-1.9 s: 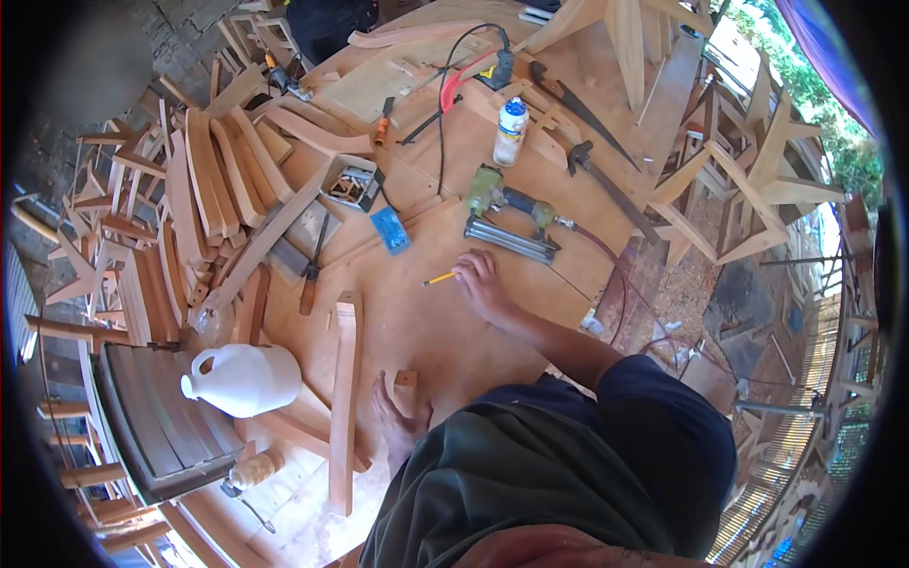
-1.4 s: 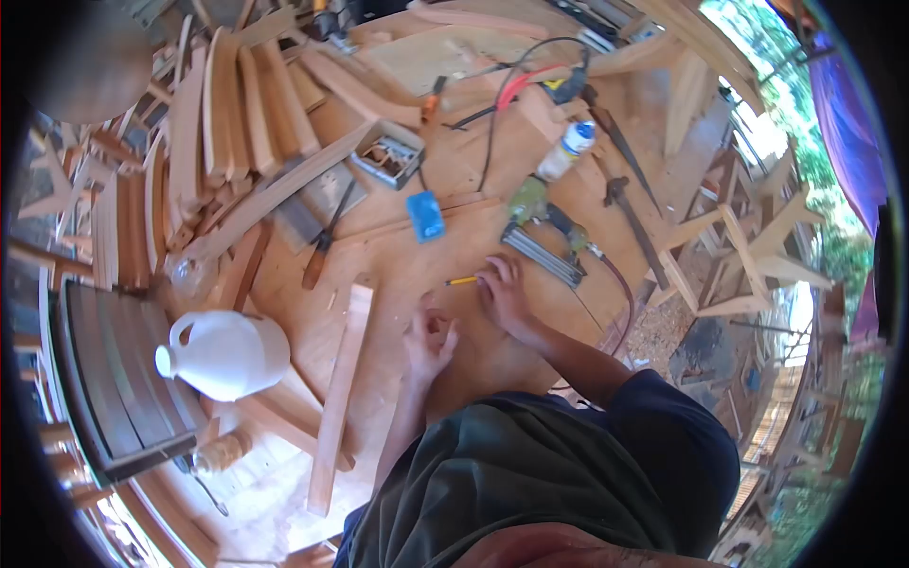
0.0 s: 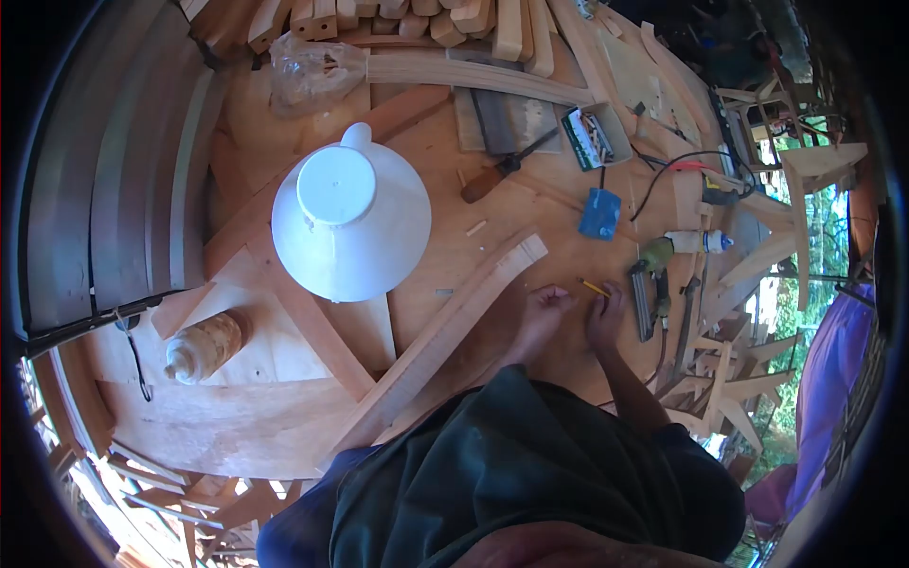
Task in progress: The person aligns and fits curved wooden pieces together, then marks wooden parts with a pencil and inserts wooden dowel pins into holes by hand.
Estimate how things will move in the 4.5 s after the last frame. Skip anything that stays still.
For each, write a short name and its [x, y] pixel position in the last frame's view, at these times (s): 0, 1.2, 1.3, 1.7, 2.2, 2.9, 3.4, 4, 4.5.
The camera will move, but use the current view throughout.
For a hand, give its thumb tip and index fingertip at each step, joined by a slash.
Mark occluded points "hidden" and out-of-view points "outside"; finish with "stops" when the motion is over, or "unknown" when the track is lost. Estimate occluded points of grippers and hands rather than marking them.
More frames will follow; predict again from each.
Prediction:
left hand: [574, 295]/[573, 299] [467, 427]/[453, 398] [469, 422]/[454, 392] [464, 419]/[450, 395] [459, 418]/[446, 397] [457, 417]/[443, 396] [460, 419]/[450, 396] [432, 397]/[426, 366] [430, 384]/[428, 360]

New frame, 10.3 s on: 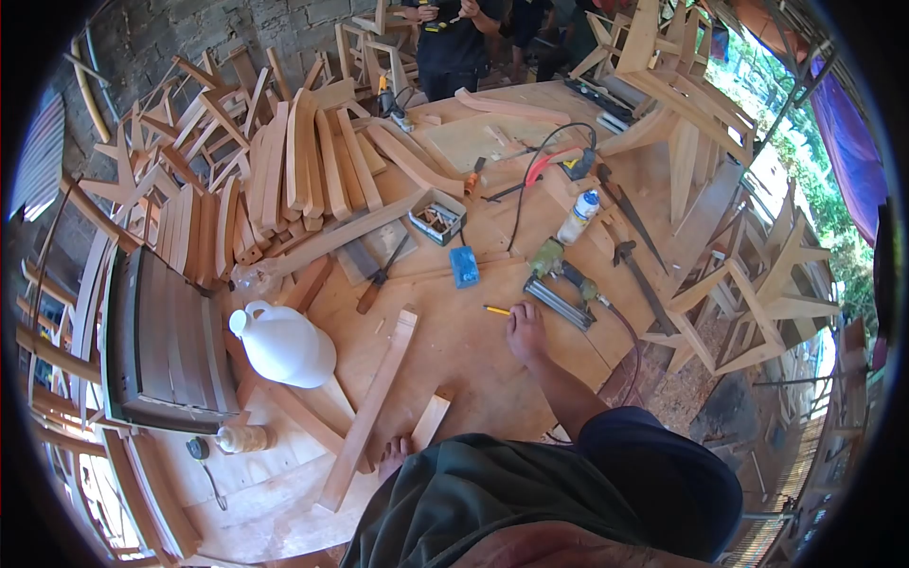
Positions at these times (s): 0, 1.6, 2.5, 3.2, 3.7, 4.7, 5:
left hand: [412, 454]/[404, 434] [412, 452]/[405, 435] [412, 454]/[405, 436] [410, 455]/[402, 438] [422, 458]/[405, 439] [294, 258]/[288, 257] [255, 270]/[248, 272]

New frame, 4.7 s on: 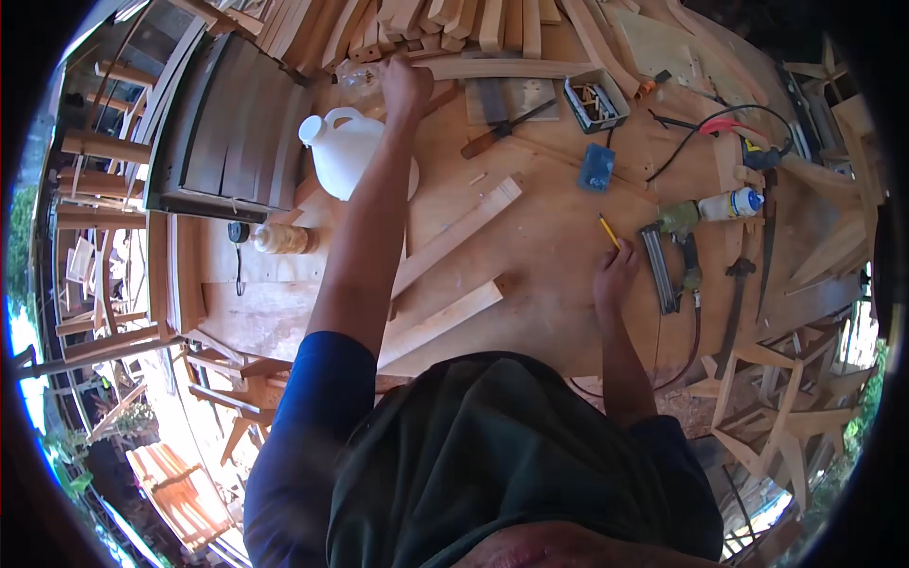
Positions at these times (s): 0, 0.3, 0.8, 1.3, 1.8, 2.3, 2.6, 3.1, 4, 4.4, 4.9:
left hand: [410, 73]/[405, 69] [367, 70]/[358, 70] [373, 79]/[371, 76] [378, 89]/[369, 88] [386, 91]/[378, 89] [371, 62]/[366, 59] [428, 42]/[425, 42] [501, 287]/[502, 282] [483, 309]/[476, 282] stops
right hand: [613, 250]/[620, 240] [617, 257]/[625, 243] [613, 260]/[622, 248] [614, 259]/[621, 249] [614, 260]/[621, 252] [615, 260]/[621, 254] [613, 261]/[618, 258] [586, 290]/[594, 276] [521, 271]/[521, 264] [511, 284]/[511, 271] [515, 286]/[514, 272]

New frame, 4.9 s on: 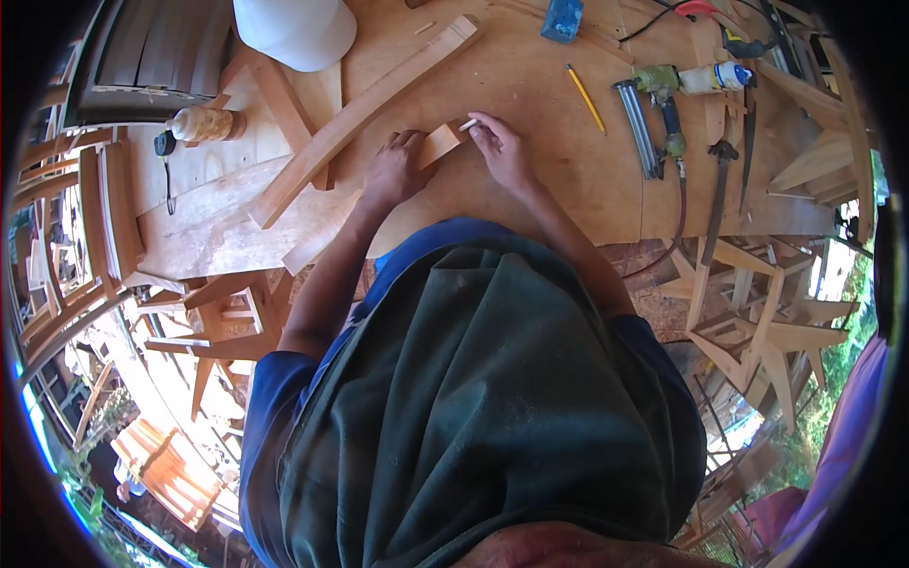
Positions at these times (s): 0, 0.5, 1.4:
curved wooden piece with drilled end: [372, 195] [376, 196] [405, 177]
small wooden dowel pin: [469, 125] [475, 137] [486, 19]
left hand: [435, 165]/[424, 135] [441, 175]/[435, 140] [436, 69]/[432, 35]
right hand: [473, 131]/[472, 115] [483, 131]/[485, 127] [496, 12]/[497, 14]

